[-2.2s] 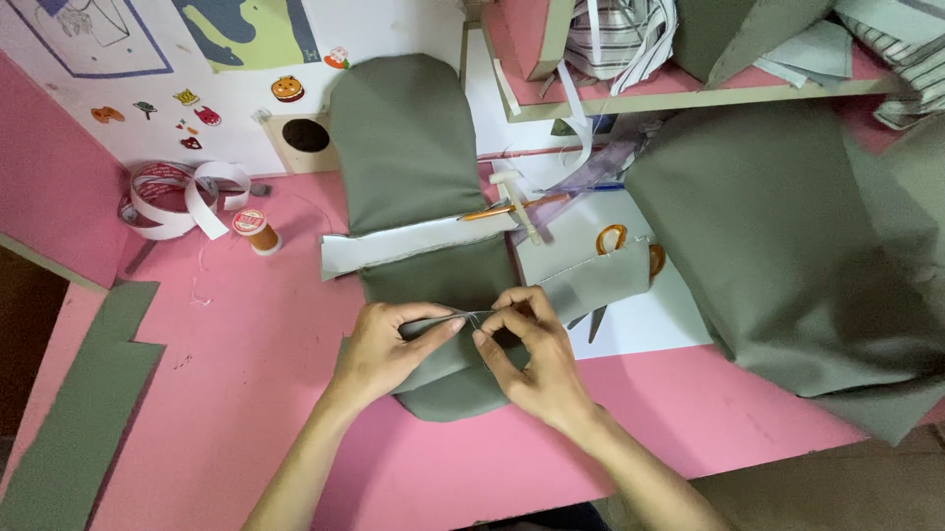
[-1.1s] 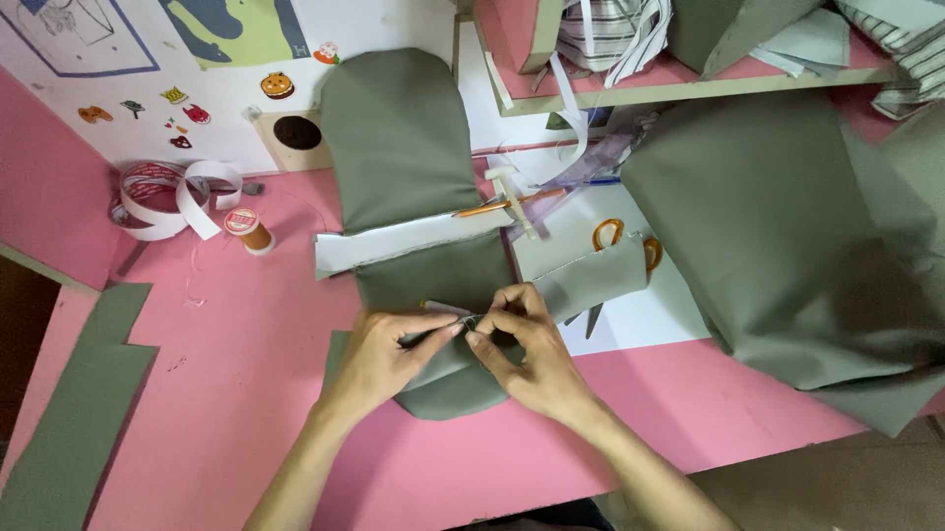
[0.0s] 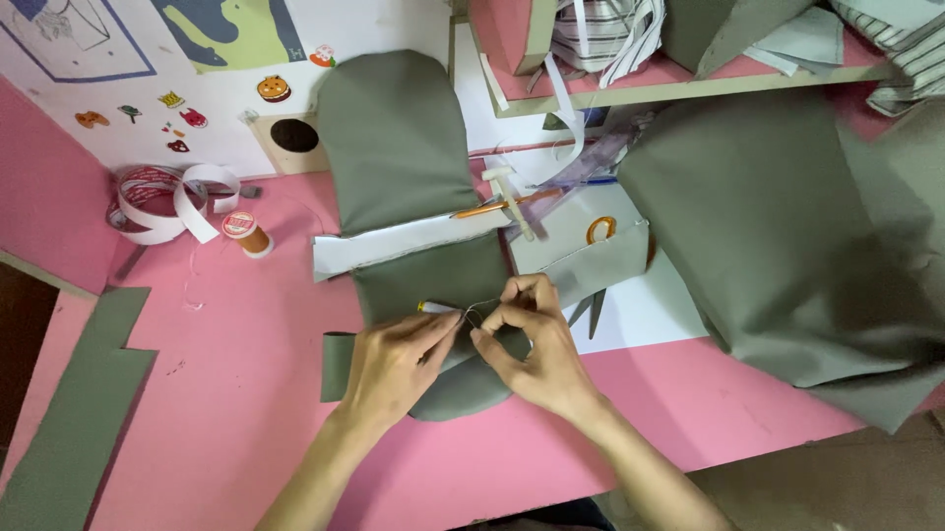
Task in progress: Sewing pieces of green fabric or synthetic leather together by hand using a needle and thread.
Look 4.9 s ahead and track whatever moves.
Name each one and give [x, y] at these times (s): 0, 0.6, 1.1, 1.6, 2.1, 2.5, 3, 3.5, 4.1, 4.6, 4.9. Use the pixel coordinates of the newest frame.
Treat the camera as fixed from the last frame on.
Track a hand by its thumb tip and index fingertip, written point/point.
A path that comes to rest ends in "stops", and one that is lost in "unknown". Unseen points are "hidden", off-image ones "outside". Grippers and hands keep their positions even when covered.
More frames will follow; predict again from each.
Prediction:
long folded green leather strip with stitched edge: [467, 342] [459, 353] [467, 338] [465, 331] [485, 344] [485, 351] [494, 342] [489, 334] [471, 335] [465, 341] [463, 341]
sewing needle with thread: [471, 317] [462, 314] [459, 314] [445, 305] [467, 318] [470, 310] [568, 216] [559, 232] [469, 327] stops
left hand: [446, 320]/[466, 319] [448, 324]/[462, 314] [443, 326]/[458, 317] [437, 323]/[449, 310] [449, 332]/[468, 324] [454, 345]/[465, 332] [456, 350]/[462, 337] [454, 337]/[455, 329] [443, 329]/[455, 323] stops
right hand: [478, 337]/[490, 342] [471, 338]/[481, 337] [480, 318]/[474, 327] [490, 317]/[490, 317] [470, 287]/[477, 303] [484, 280]/[479, 281] [582, 222]/[566, 219] [569, 239]/[559, 226] [472, 343]/[472, 337] stops

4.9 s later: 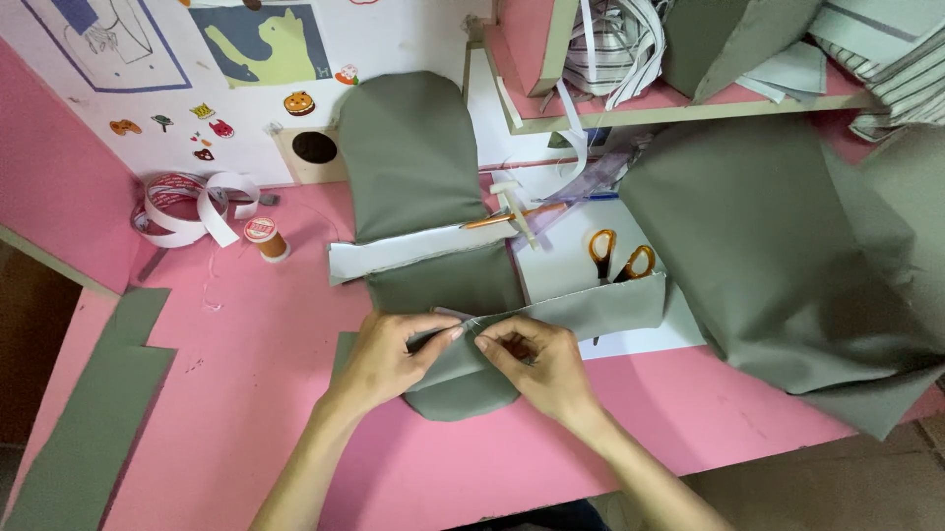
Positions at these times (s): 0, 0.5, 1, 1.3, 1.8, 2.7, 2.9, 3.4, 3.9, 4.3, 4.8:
long folded green leather strip with stitched edge: [472, 342] [472, 349] [466, 335] [467, 343] [479, 337] [483, 336] [481, 348] [492, 344] [488, 353] [485, 329] [470, 325]
sewing needle with thread: [472, 329] [474, 331] [461, 311] [469, 320] [469, 307] [471, 310] [478, 324] [569, 218] [576, 278] [622, 227] [461, 324]
left hand: [453, 332]/[468, 325] [442, 339]/[460, 334] [434, 321]/[456, 321] [444, 328]/[467, 320] [442, 328]/[466, 319] [447, 325]/[470, 318] [453, 333]/[472, 325] [463, 347]/[471, 333] [474, 344]/[474, 338] [435, 333]/[446, 336] [434, 329]/[454, 325]
right hand: [479, 346]/[478, 343] [481, 344]/[478, 345] [477, 337]/[473, 339] [474, 347]/[472, 347] [487, 312]/[479, 312] [499, 286]/[503, 279] [479, 313]/[477, 309] [574, 229]/[566, 221] [579, 288]/[581, 289] [623, 238]/[611, 228] [472, 336]/[468, 331]

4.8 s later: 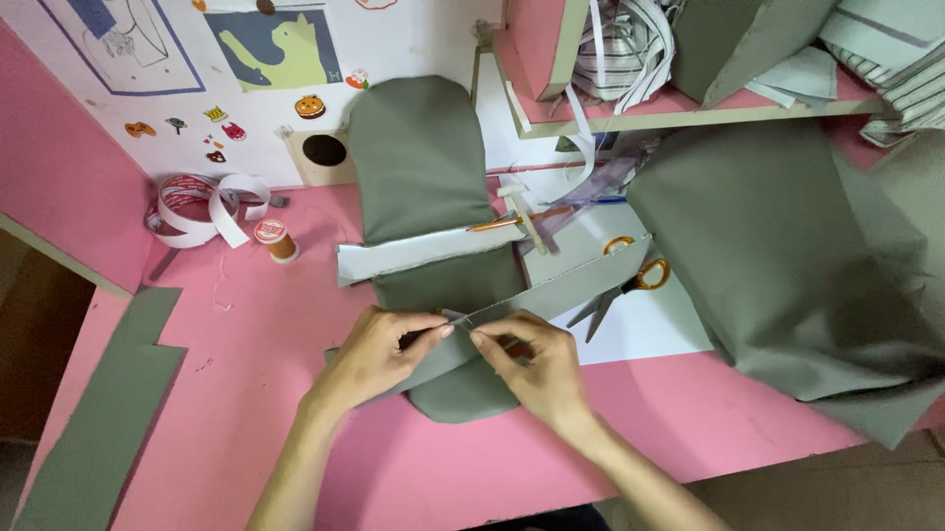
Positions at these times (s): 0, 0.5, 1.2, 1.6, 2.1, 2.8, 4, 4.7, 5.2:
long folded green leather strip with stitched edge: [475, 327] [476, 327] [477, 326] [467, 353] [465, 345] [484, 354] [501, 362] [490, 366] [516, 358]
sewing needle with thread: [467, 326] [464, 327] [464, 328] [463, 332] [460, 318] [477, 336] [544, 233] hidden hidden
left hand: [439, 331]/[460, 327] [441, 331]/[460, 323] [444, 334]/[466, 326] [443, 339]/[469, 336] [446, 337]/[466, 328] [450, 346]/[487, 341] [460, 357]/[481, 344] [466, 368]/[481, 354] [470, 374]/[473, 367]
right hand: [477, 339]/[473, 333] [476, 341]/[472, 337] [476, 341]/[471, 338] [473, 340]/[471, 337] [472, 358]/[467, 346] [475, 308]/[475, 308] [549, 239]/[541, 240] [502, 363]/[498, 364] [479, 407]/[474, 399]

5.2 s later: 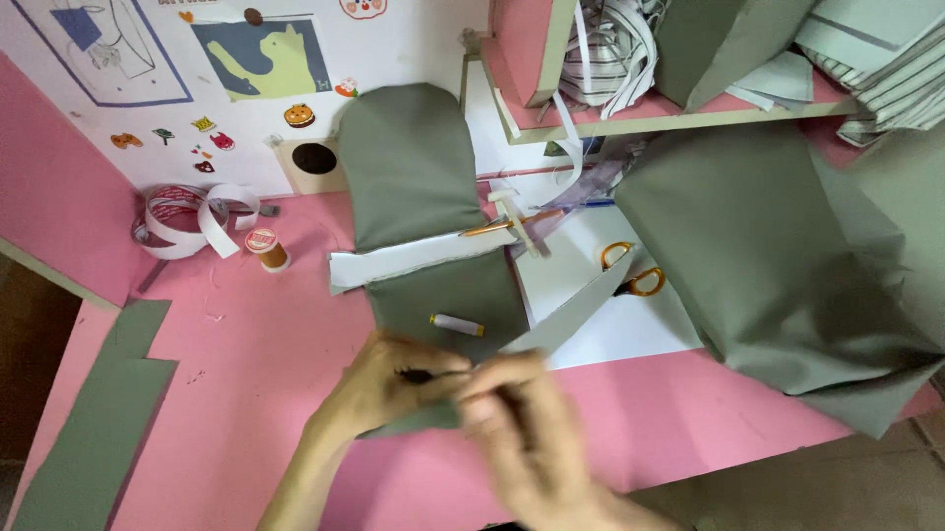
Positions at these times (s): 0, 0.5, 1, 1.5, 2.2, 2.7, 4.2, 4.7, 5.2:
long folded green leather strip with stitched edge: [509, 361] [523, 408] [563, 357] [546, 342] [536, 337] [532, 326] [519, 321] [519, 313] [519, 312]
sewing needle with thread: hidden [585, 308] hidden hidden hidden hidden [487, 330] stops
left hand: [465, 378]/[468, 371] [478, 415]/[482, 401] [481, 354]/[477, 350] [474, 346]/[471, 343] [469, 343]/[474, 339] [470, 339]/[470, 338] [467, 341]/[472, 335] stops
right hand: [475, 409]/[470, 401] [592, 302]/[592, 301] [656, 282]/[653, 274] [564, 265]/[565, 272] [590, 338]/[592, 346] [505, 352]/[511, 358] [493, 335]/[499, 340] [492, 341]/[498, 347] [492, 340]/[497, 348]

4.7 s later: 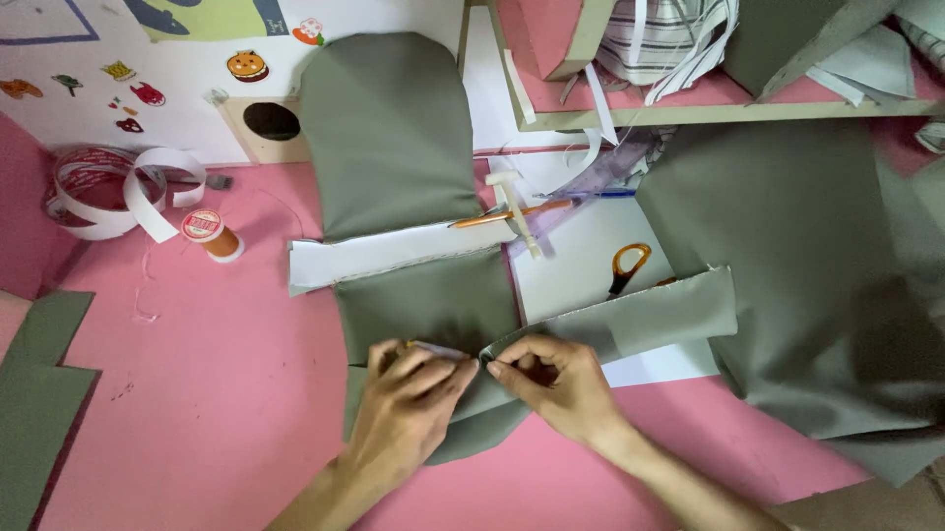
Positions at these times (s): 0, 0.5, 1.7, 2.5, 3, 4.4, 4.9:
long folded green leather strip with stitched edge: [529, 339] [528, 337] [518, 388] [515, 399] [531, 380] [519, 365] [521, 359]
sewing needle with thread: [484, 358] [485, 355] [480, 365] [483, 376] [549, 263] [488, 376] [489, 371]
right hand: [492, 368]/[499, 377] [493, 372]/[498, 381] [471, 350]/[467, 346] [487, 373]/[488, 376] [555, 270]/[551, 272] [505, 393]/[499, 397] [502, 391]/[496, 394]

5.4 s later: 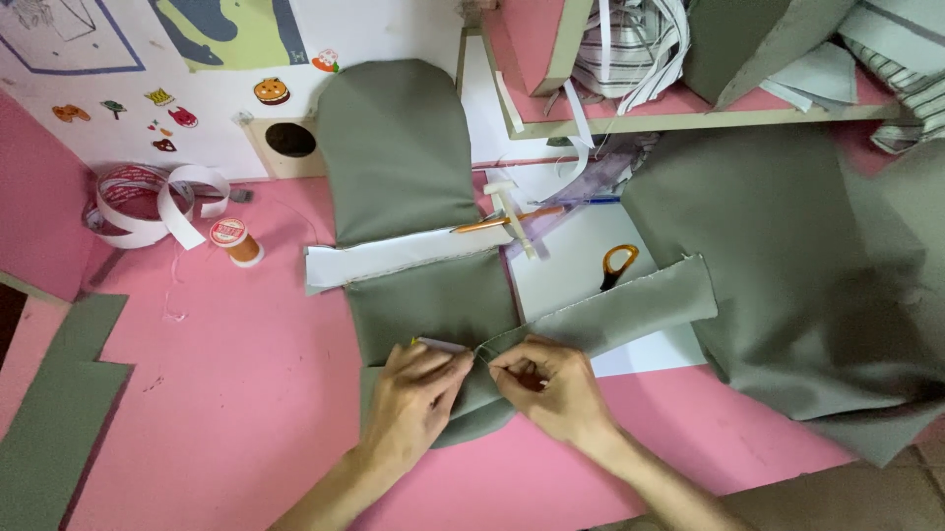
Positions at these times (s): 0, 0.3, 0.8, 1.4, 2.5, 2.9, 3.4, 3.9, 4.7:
long folded green leather strip with stitched edge: [514, 339] [514, 342] [516, 342] [509, 379] [506, 386] [522, 369] [519, 373] [515, 346] [515, 340]
sewing needle with thread: [483, 355] [477, 352] [483, 358] [480, 357] [479, 363] [511, 269] [556, 271] [478, 356] [474, 355]
right hand: [495, 373]/[491, 374] [486, 369]/[487, 365] [490, 364]/[490, 365] [495, 365]/[496, 363] [474, 346]/[477, 348] [511, 268]/[514, 275] [550, 278]/[550, 289] [483, 369]/[485, 372] [480, 367]/[480, 371]

